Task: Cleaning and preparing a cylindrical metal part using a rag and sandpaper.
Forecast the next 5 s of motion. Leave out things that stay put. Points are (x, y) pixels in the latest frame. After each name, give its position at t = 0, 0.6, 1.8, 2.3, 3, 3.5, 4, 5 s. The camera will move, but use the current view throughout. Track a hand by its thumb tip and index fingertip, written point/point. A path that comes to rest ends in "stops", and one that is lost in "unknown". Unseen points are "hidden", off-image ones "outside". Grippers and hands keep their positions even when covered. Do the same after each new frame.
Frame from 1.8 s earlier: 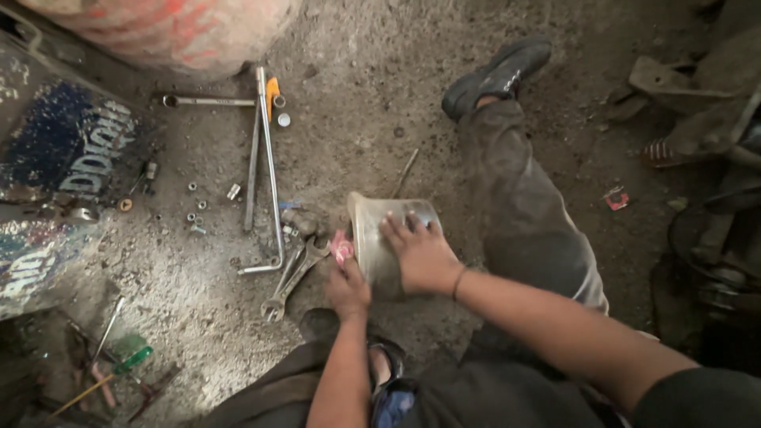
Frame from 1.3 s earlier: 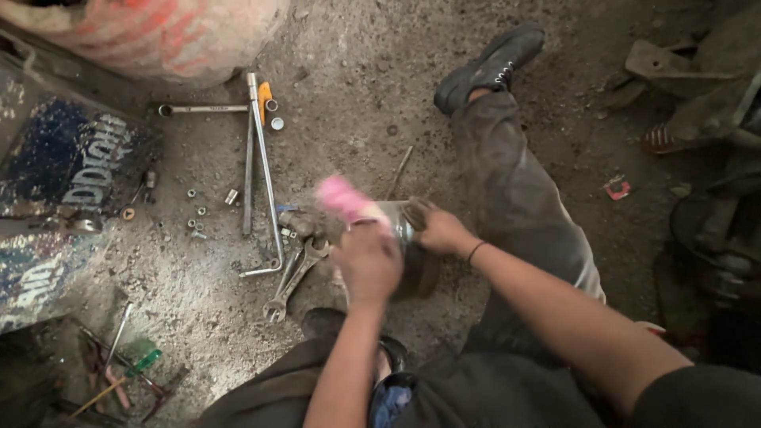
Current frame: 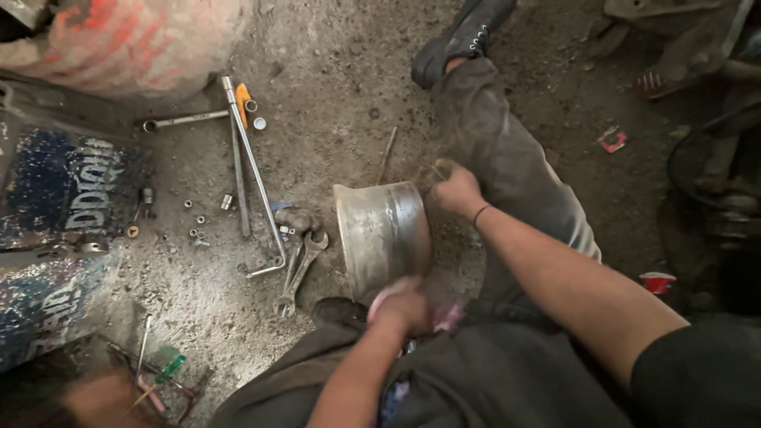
pink rag: (430, 311) (364, 224) (371, 279) (376, 267) (373, 257) stops
piece of sandpaper: (439, 172) (426, 195) (430, 211) (412, 219) (406, 214) (410, 219) stops
left hand: (420, 293)/(418, 283) (353, 217)/(335, 223) (360, 225)/(337, 244) (365, 237)/(327, 226) (360, 213)/(335, 220) (365, 213)/(342, 224) (359, 211)/(339, 222) (360, 207)/(340, 219)
right hand: (436, 189)/(439, 163) (424, 190)/(420, 190) (426, 216)/(417, 208) (423, 239)/(406, 211) (417, 239)/(404, 214) (418, 248)/(418, 235) (406, 235)/(399, 220) (412, 233)/(402, 221)

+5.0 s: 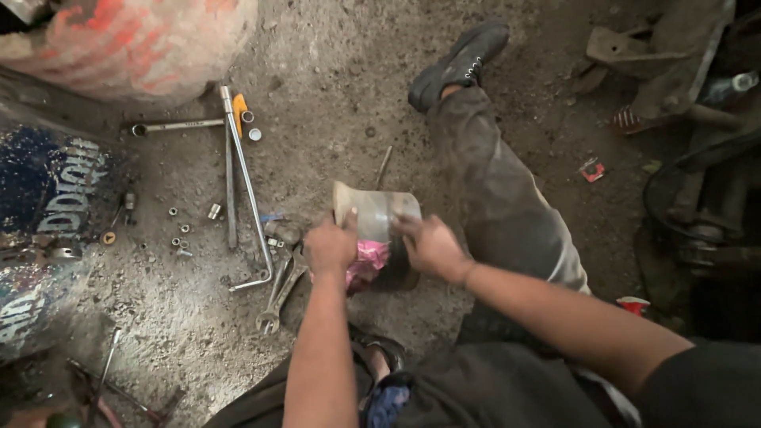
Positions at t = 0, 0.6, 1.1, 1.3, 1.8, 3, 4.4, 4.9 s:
pink rag: (367, 262) (368, 262) (375, 276) hidden hidden (391, 280) (392, 280) hidden
piece of sandpaper: (402, 226) (407, 220) (402, 215) (364, 229) hidden (358, 202) (369, 214) (358, 254)
left hand: (354, 212)/(333, 224) (356, 211)/(335, 224) (369, 254)/(332, 232) (376, 259)/(340, 242) (371, 254)/(344, 242) (383, 266)/(346, 253) (383, 263)/(345, 247) (375, 264)/(349, 244)
right hand: (406, 239)/(396, 227) (408, 229)/(399, 224) (402, 225)/(395, 215) (370, 243)/(361, 225) (365, 254)/(355, 233) (353, 200)/(366, 205) (367, 220)/(362, 207) (369, 266)/(356, 249)

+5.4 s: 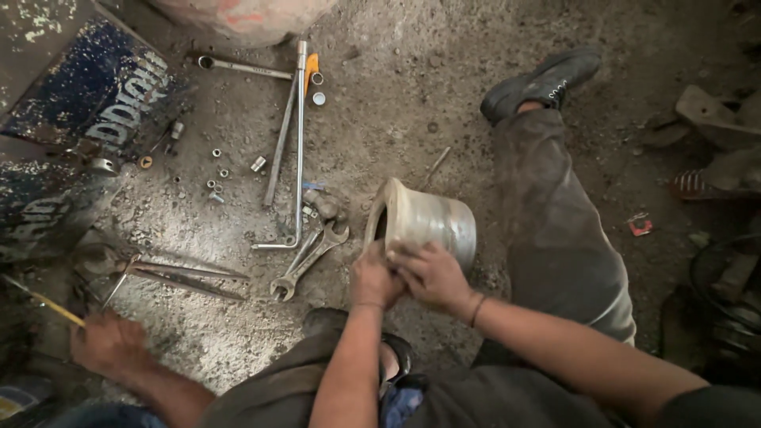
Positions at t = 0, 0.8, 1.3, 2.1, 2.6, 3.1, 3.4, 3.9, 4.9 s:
piece of sandpaper: (397, 257) (395, 249) (402, 232) (413, 215) (410, 210) (400, 214) (403, 212) (407, 207) (440, 211)
right hand: (401, 270)/(390, 253) (396, 267)/(387, 248) (404, 242)/(396, 228) (406, 212)/(405, 201) (406, 221)/(405, 203) (397, 232)/(391, 215) (399, 231)/(393, 213) (404, 218)/(401, 204) (434, 214)/(432, 206)

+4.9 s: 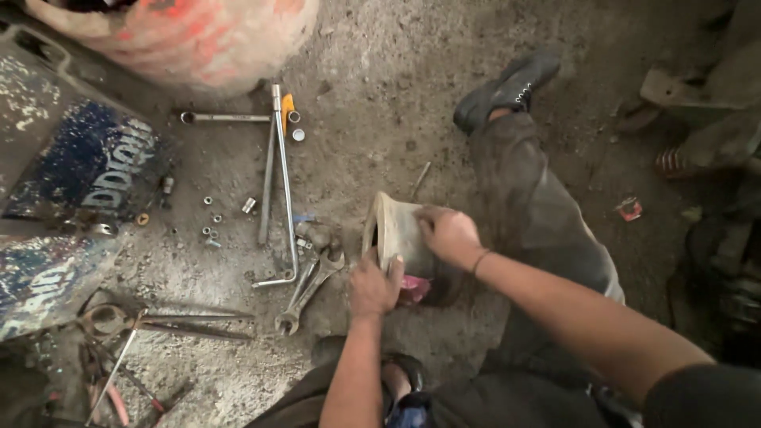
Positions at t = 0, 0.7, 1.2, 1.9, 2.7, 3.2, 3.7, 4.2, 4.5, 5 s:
pink rag: (413, 289) (409, 288) (406, 280) (412, 284) (409, 276) (402, 277) (407, 278) (402, 274) (392, 253) (402, 236)
piece of sandpaper: (424, 224) (410, 259) (407, 240) (433, 247) (443, 242) (436, 225) (443, 215) (471, 204) (459, 222) (457, 225)
left hand: (399, 261)/(372, 249) (398, 253)/(377, 246) (394, 247)/(374, 243) (396, 250)/(372, 247) (393, 238)/(369, 249) (392, 237)/(366, 250) (392, 242)/(364, 248) (387, 244)/(360, 255) (386, 216)/(359, 210) (440, 263)/(438, 255)
right hand: (419, 227)/(417, 219) (415, 268)/(407, 244) (411, 254)/(399, 240) (433, 245)/(434, 237) (440, 247)/(437, 235) (432, 223)/(434, 218) (436, 219)/(442, 221) (458, 209)/(459, 204) (451, 226)/(454, 218) (452, 232)/(454, 218)

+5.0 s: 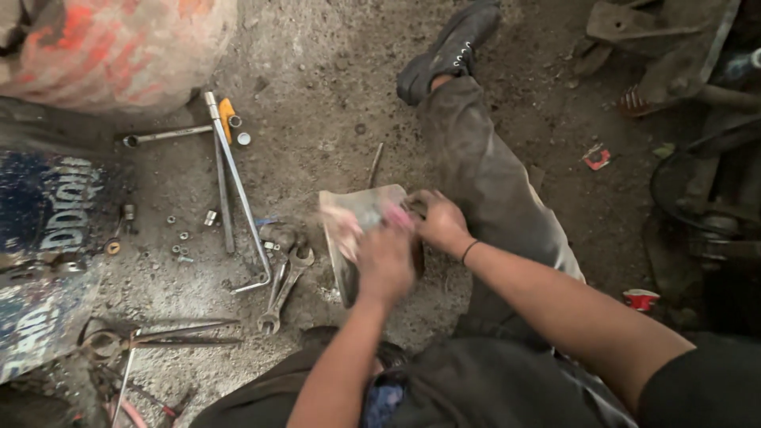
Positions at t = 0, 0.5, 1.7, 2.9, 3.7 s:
pink rag: (363, 226) (385, 289) (387, 345) (402, 366) (396, 357)
piece of sandpaper: (415, 207) (428, 203) (396, 301) (408, 310) (404, 301)
left hand: (403, 248)/(402, 239) (374, 295)/(370, 287) (383, 312)/(382, 314) (397, 332)/(405, 321) (385, 325)/(389, 336)
right hand: (410, 215)/(411, 200) (418, 206)/(414, 203) (405, 325)/(392, 293) (413, 329)/(405, 293) (421, 279)/(405, 278)

